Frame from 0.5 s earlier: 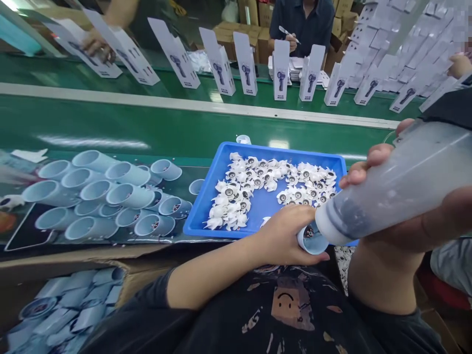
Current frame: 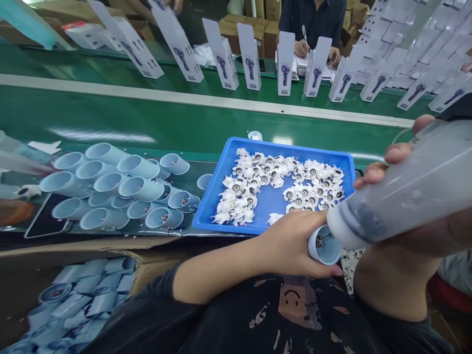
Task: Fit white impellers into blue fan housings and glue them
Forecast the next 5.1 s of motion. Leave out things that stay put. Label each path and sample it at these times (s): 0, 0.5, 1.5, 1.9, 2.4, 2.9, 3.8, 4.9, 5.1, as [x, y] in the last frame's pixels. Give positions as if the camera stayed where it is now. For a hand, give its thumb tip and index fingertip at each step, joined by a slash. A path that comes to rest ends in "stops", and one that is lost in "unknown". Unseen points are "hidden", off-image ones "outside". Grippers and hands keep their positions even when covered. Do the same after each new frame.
light blue fan housing: [324, 246] [243, 182] [240, 198] [268, 218] [265, 206] [209, 121] [220, 140] stops
light blue fan housing: hidden hidden hidden hidden hidden hidden [187, 135] [323, 242] [323, 245]
glue dispenser with green cap: [413, 184] [393, 192] [393, 192] [393, 192] [393, 192] [393, 192] [393, 192] [424, 187] [420, 194]
white impeller: hidden hidden [295, 202] [279, 216] [272, 205] hidden hidden hidden hidden
left hand: [342, 275]/[340, 230] [266, 188]/[257, 172] [259, 211]/[256, 173] [280, 227]/[284, 205] [281, 222]/[280, 191] [215, 135]/[208, 120] [206, 147]/[194, 118] [333, 260]/[328, 237] [335, 263]/[327, 240]

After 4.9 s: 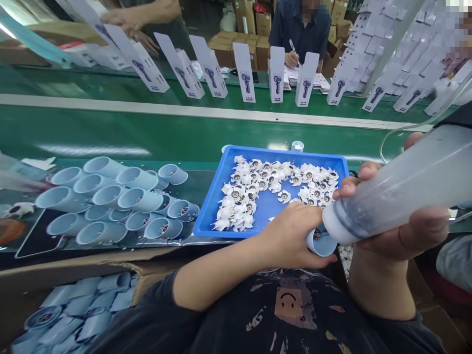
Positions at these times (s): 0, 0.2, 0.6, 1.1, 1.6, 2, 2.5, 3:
light blue fan housing: [322, 241] [322, 243] [321, 247] [260, 196] [264, 198] [268, 216] [266, 200] [279, 201]
white impeller: hidden hidden hidden hidden [303, 184] [284, 215] [273, 199] [284, 201]
left hand: [332, 258]/[327, 235] [335, 261]/[326, 239] [331, 275]/[330, 232] [274, 202]/[268, 187] [273, 211]/[268, 184] [282, 224]/[289, 201] [276, 214]/[276, 186] [282, 217]/[289, 189]
right hand: [440, 183]/[364, 171] [459, 206]/[384, 180] [442, 190]/[381, 171] [303, 189]/[307, 188] [301, 185]/[298, 181] [289, 217]/[282, 211] [314, 225]/[310, 240] [319, 229]/[312, 231]

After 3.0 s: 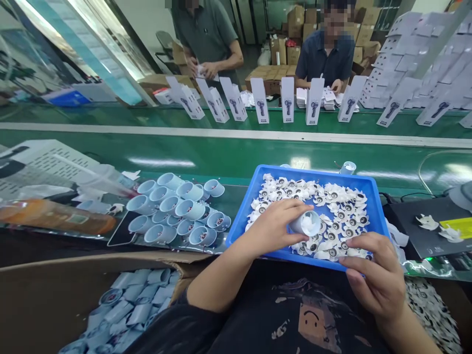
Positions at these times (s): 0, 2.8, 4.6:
light blue fan housing: [306, 224] [264, 169] [264, 169]
light blue fan housing: hidden [306, 218] [279, 213]
glue dispenser with green cap: [462, 196] outside [455, 240]
left hand: [308, 240]/[315, 212] [301, 236]/[317, 200] [293, 218]/[284, 200]
right hand: [349, 262]/[340, 262] outside unknown

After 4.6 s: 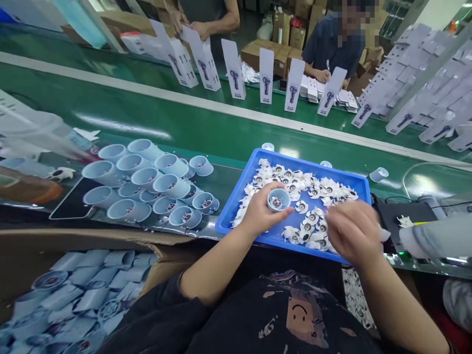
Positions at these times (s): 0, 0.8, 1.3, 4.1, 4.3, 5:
light blue fan housing: [278, 201] [285, 219] [293, 243] [261, 149] stops
glue dispenser with green cap: [441, 239] [441, 239] [441, 239] hidden hidden outside
white impeller: hidden [318, 215] [301, 243] hidden hidden hidden
left hand: [293, 207]/[284, 188] [287, 230]/[290, 200] [301, 247]/[313, 229] unknown

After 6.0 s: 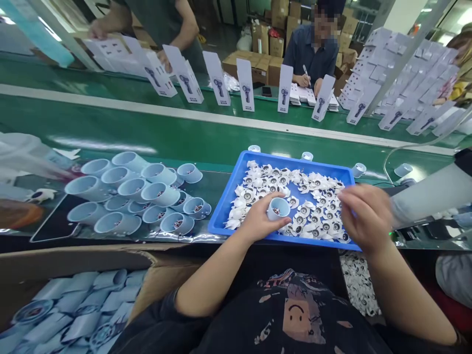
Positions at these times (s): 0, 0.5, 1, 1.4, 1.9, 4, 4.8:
light blue fan housing: [279, 208] [280, 212] [264, 203] [266, 201] [286, 232] [233, 151] [233, 151]
light blue fan housing: hidden hidden hidden hidden hidden [243, 190] [337, 240]
glue dispenser with green cap: [435, 195] [435, 195] [435, 195] [435, 195] [435, 195] [439, 191] [423, 187]
left hand: [290, 219]/[284, 198] [291, 224]/[288, 200] [273, 210]/[269, 190] [279, 212]/[265, 188] [292, 244]/[295, 215] [248, 206]/[254, 173] [354, 268]/[347, 236]
right hand: [329, 197]/[331, 188] [307, 205]/[309, 197] [297, 217]/[300, 214] [289, 213]/[294, 211] [302, 230]/[297, 223] [417, 190]/[424, 178] [454, 187]/[422, 132]

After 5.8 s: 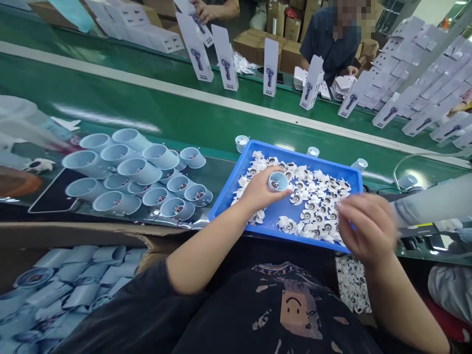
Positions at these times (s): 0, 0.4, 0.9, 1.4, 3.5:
light blue fan housing: [277, 182] [282, 183] [284, 204] [296, 234] [241, 140]
white impeller: hidden hidden [316, 206] [304, 230] hidden
left hand: [291, 190]/[284, 173] [289, 194]/[284, 173] [288, 215]/[293, 190] [304, 238]/[307, 223] [101, 226]/[85, 240]
right hand: [320, 199]/[318, 195] [297, 196]/[301, 192] [314, 201]/[309, 199] [301, 234]/[297, 231] unknown

